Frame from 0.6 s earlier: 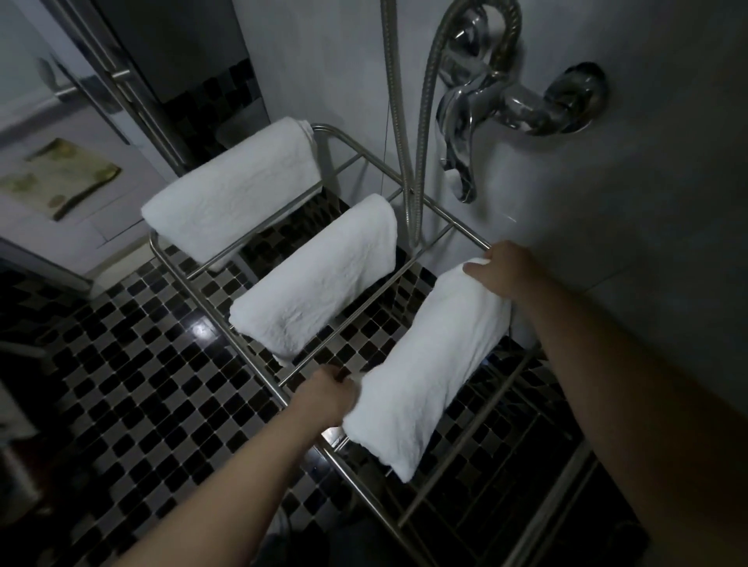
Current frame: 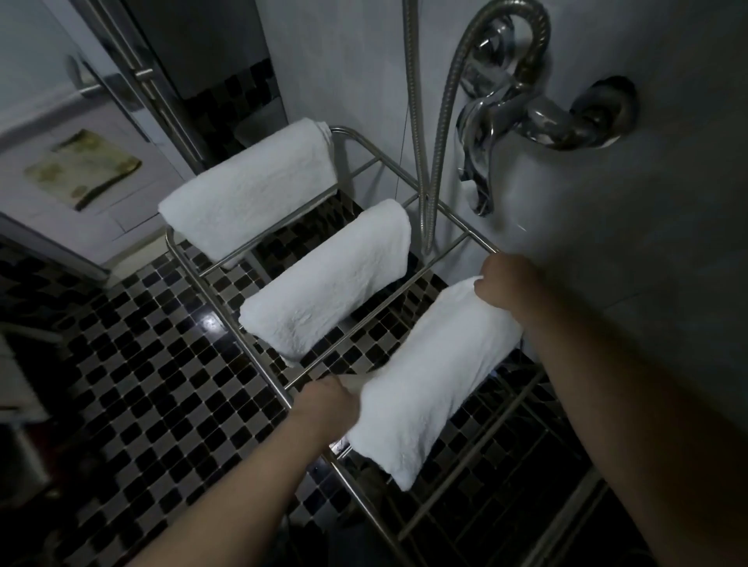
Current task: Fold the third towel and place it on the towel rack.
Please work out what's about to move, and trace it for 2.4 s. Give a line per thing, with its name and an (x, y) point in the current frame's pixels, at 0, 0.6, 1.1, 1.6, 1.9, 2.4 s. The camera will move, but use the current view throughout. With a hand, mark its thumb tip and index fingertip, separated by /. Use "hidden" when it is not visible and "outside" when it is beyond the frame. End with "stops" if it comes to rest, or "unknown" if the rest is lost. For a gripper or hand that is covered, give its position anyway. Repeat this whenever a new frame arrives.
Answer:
left hand: (339, 389)/(331, 388) (336, 372)/(335, 374) (417, 340)/(395, 343) (416, 418)/(399, 361) (386, 423)/(377, 387) (383, 436)/(354, 421)
right hand: (479, 279)/(489, 273) (463, 271)/(460, 266) (435, 285)/(440, 282) (447, 325)/(454, 310) (486, 332)/(461, 308) (515, 298)/(509, 295)

